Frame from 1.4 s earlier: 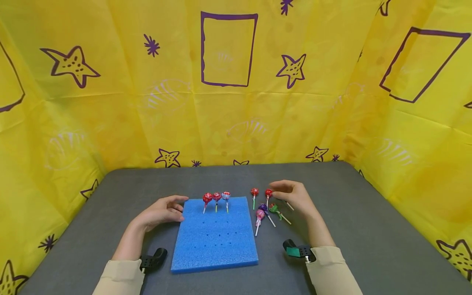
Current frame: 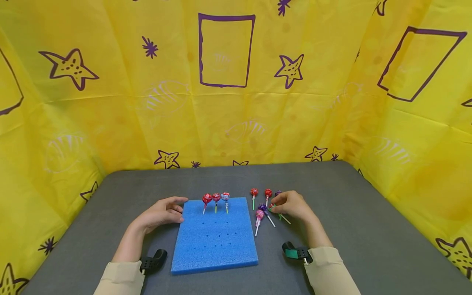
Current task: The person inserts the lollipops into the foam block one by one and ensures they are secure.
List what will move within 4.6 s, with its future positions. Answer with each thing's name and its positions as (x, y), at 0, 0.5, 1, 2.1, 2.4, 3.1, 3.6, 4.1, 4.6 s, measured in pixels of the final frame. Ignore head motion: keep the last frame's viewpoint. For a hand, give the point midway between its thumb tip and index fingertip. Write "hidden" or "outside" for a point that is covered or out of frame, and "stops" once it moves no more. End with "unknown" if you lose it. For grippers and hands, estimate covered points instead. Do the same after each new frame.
green lollipop with red-topped wrapper: (274, 209) (275, 208) (274, 205) (255, 194) (251, 193) (235, 196) (226, 200) (216, 201) (209, 205)
right hand: (269, 209) (268, 209) (268, 204) (251, 194) (247, 193) (231, 196) (221, 200) (211, 200) (204, 205)

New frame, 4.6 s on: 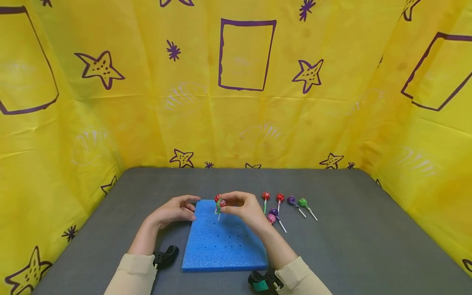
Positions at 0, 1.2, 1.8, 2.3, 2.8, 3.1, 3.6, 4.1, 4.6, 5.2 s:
right hand: (217, 205) (213, 210) (214, 210) (217, 207) (231, 201) (242, 197) (263, 195) (271, 201) (273, 208) (272, 213)

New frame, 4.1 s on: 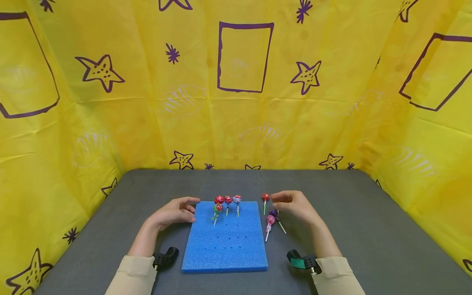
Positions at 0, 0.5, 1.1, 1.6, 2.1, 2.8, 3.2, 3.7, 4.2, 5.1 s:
dark purple lollipop: (274, 213) (274, 213) (274, 213) (274, 214) (274, 214) (275, 214) (274, 211) (271, 203) (262, 201) (248, 203)
right hand: (270, 202) (272, 209) (272, 214) (272, 215) (272, 215) (271, 216) (270, 210) (267, 203) (257, 203) (244, 204)

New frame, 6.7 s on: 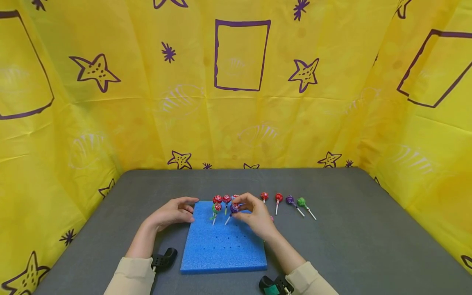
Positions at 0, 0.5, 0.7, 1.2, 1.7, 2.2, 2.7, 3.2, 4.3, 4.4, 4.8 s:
right hand: (230, 210) (225, 211) (224, 212) (224, 212) (229, 209) (247, 197) (262, 194) (268, 205) (266, 218) stops

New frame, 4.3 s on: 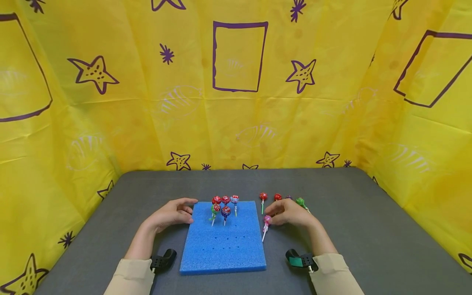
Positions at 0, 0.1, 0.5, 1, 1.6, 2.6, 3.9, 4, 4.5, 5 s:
pink lollipop: (268, 220) (268, 220) (266, 220) (267, 220) (265, 214) (256, 203) (243, 207) (242, 207) (241, 208) (238, 210)
right hand: (265, 219) (264, 219) (262, 220) (262, 220) (260, 214) (251, 204) (237, 207) (237, 207) (235, 209) (234, 209)

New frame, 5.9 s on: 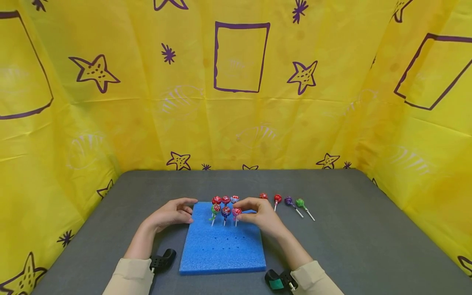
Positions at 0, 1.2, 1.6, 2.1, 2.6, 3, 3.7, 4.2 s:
right hand: (232, 213) (244, 203) (263, 194) (284, 189) (298, 192) (303, 199) (302, 206) (303, 205)

